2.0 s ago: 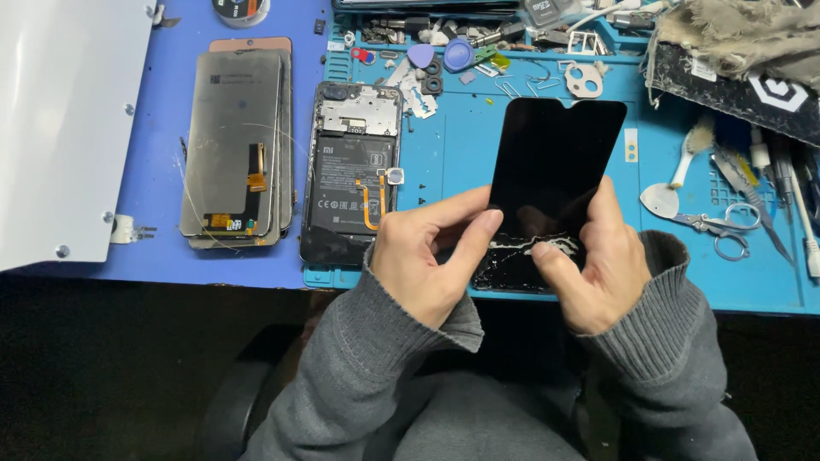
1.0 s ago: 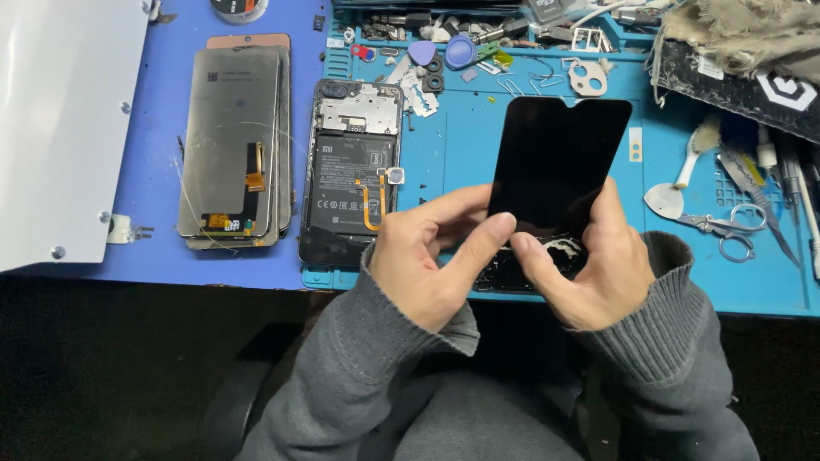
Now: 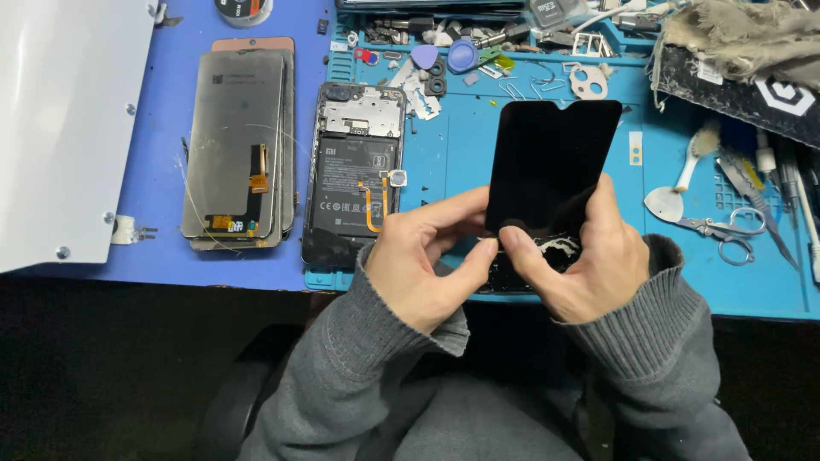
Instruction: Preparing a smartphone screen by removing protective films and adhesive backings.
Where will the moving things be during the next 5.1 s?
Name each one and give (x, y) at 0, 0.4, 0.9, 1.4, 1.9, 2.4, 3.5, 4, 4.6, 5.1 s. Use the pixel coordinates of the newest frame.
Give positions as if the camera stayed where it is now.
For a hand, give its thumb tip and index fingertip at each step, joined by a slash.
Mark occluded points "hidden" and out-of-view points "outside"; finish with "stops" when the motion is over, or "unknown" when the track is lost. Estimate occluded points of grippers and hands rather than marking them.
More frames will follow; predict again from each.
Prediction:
left hand: (490, 244)/(503, 187) (491, 230)/(503, 181) (491, 225)/(502, 183) (490, 218)/(501, 188) (488, 234)/(501, 187) (483, 250)/(506, 187) (485, 249)/(507, 177) (492, 249)/(506, 180) (485, 257)/(506, 187) (482, 247)/(509, 191)
right hand: (515, 234)/(567, 183) (526, 240)/(562, 185) (525, 254)/(568, 187) (519, 255)/(568, 194) (511, 254)/(568, 194) (521, 247)/(566, 191) (522, 241)/(555, 177) (523, 243)/(555, 180) (533, 238)/(554, 179) (526, 244)/(558, 189)

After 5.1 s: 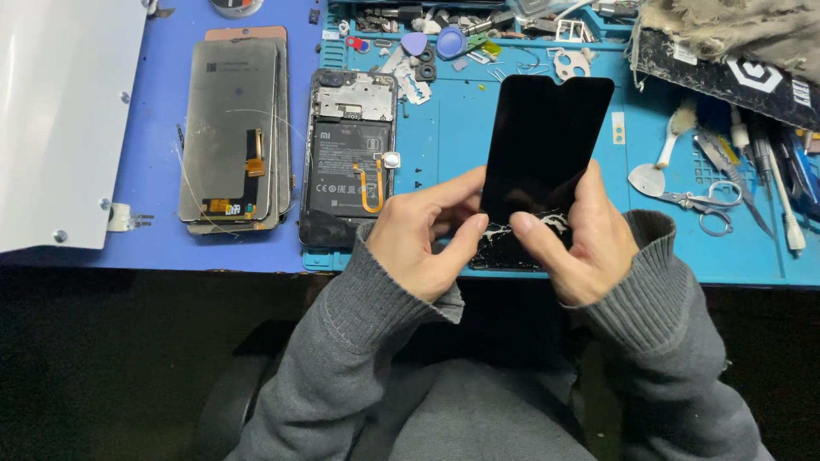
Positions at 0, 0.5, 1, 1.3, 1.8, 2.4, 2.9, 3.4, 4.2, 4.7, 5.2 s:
left hand: (479, 219)/(503, 164) (483, 213)/(499, 165) (487, 204)/(503, 167) (483, 225)/(505, 165) (489, 230)/(503, 170) (491, 230)/(502, 169) (499, 228)/(507, 175) (516, 230)/(500, 166) (533, 230)/(498, 167) (542, 222)/(499, 172) (545, 222)/(501, 162)
right hand: (521, 219)/(549, 167) (525, 226)/(545, 156) (527, 233)/(550, 152) (508, 226)/(549, 165) (514, 222)/(547, 166) (524, 222)/(537, 162) (535, 217)/(540, 194) (566, 207)/(547, 182) (574, 200)/(577, 222) stops

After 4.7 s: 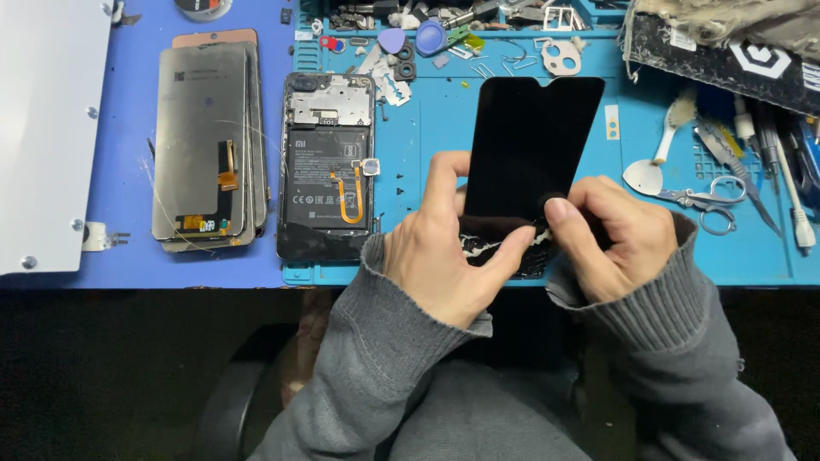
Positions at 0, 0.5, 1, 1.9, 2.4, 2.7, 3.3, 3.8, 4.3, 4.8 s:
left hand: (527, 232)/(481, 180) (531, 232)/(483, 169) (534, 227)/(483, 172) (527, 205)/(494, 175) (545, 236)/(482, 175) (551, 216)/(487, 165) (541, 218)/(487, 165) (537, 214)/(490, 170) (534, 239)/(482, 182) (535, 241)/(479, 175)
right hand: (564, 205)/(565, 232) (564, 200)/(562, 228) (570, 207)/(560, 233) (554, 229)/(561, 231) (564, 216)/(560, 226) (558, 234)/(557, 222) (562, 229)/(561, 228) (560, 228)/(563, 229) (571, 208)/(565, 220) (572, 208)/(564, 222)

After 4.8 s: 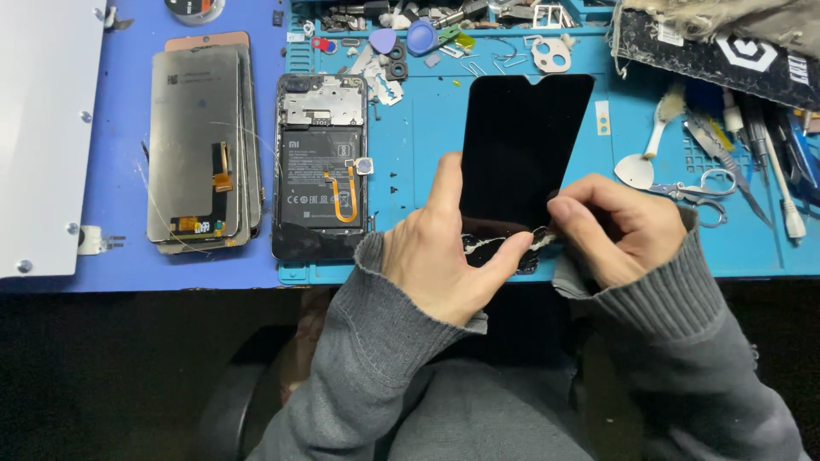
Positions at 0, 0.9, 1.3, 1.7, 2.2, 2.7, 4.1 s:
left hand: (525, 236)/(469, 172) (512, 224)/(477, 171) (512, 228)/(481, 159) (499, 239)/(474, 165) (499, 238)/(473, 164) (500, 237)/(473, 160) (501, 238)/(477, 180)
right hand: (562, 204)/(555, 218) (540, 239)/(547, 223) (547, 226)/(548, 219) (553, 217)/(549, 219) (553, 219)/(550, 217) (557, 224)/(548, 216) (563, 226)/(558, 232)

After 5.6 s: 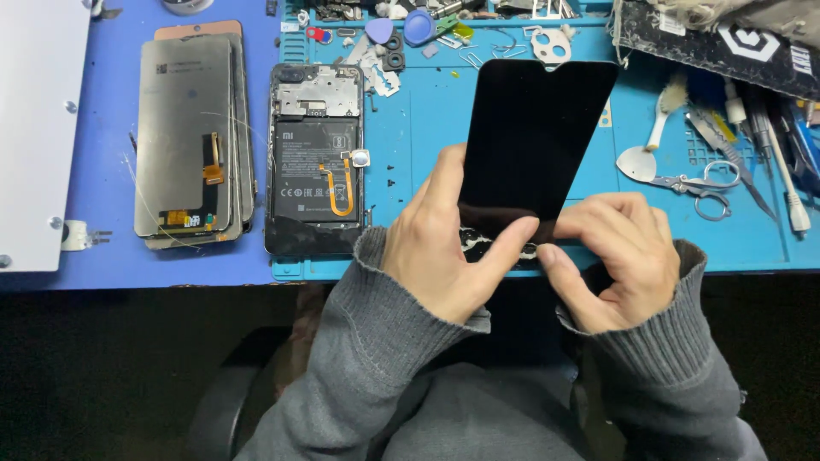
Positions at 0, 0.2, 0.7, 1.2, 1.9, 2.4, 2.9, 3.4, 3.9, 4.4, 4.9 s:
black smartphone screen panel: (523, 159) (516, 158) (514, 158) (518, 155) (513, 179) (516, 179) (521, 172) (526, 155) (534, 154) (502, 112) (506, 106)
left hand: (525, 223)/(485, 165) (518, 238)/(474, 139) (514, 234)/(478, 146) (533, 232)/(467, 122) (525, 244)/(469, 132) (524, 241)/(476, 135) (511, 246)/(483, 152) (509, 239)/(483, 149) (505, 216)/(483, 150) (495, 171)/(459, 108) (498, 161)/(457, 105)
right hand: (547, 246)/(546, 234) (551, 228)/(551, 235) (557, 234)/(551, 236) (549, 251)/(545, 236) (552, 245)/(547, 236) (548, 249)/(543, 236) (542, 248)/(550, 237) (542, 255)/(549, 237) (544, 248)/(548, 232) (573, 165)/(529, 193) (553, 196)/(512, 169)

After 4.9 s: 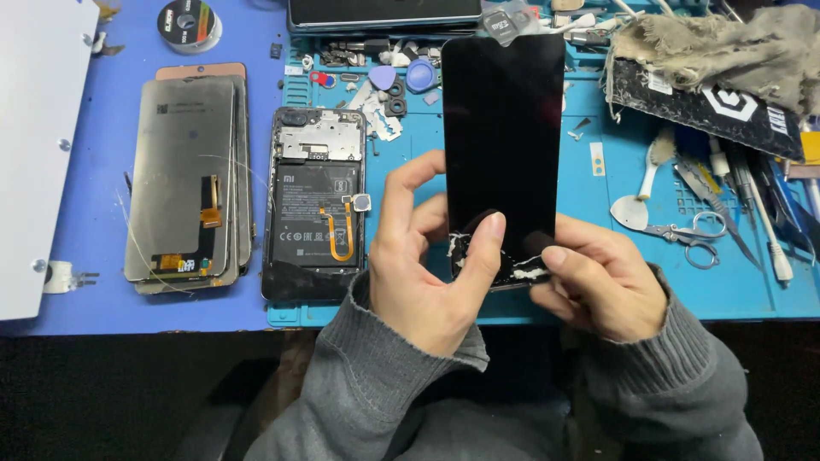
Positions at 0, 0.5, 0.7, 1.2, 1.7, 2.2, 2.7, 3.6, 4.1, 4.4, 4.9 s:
black smartphone screen panel: (502, 164) (495, 163) (491, 158) (492, 163) (493, 170) (497, 167) (538, 165) stops
left hand: (496, 223)/(456, 166) (492, 221)/(445, 168) (492, 222)/(439, 172) (493, 224)/(443, 176) (488, 225)/(425, 148) (494, 222)/(443, 133) (532, 249)/(489, 161) (507, 242)/(480, 150) (486, 242)/(480, 154) (499, 230)/(486, 157) (495, 234)/(489, 155)
right hand: (547, 248)/(506, 217) (542, 253)/(546, 304) (543, 245)/(552, 297) (544, 244)/(551, 302) (550, 257)/(545, 305) (554, 257)/(512, 262) (555, 229)/(517, 193) (556, 227)/(528, 205) (558, 234)/(527, 206) (557, 236)/(523, 200) (555, 233)/(527, 215)

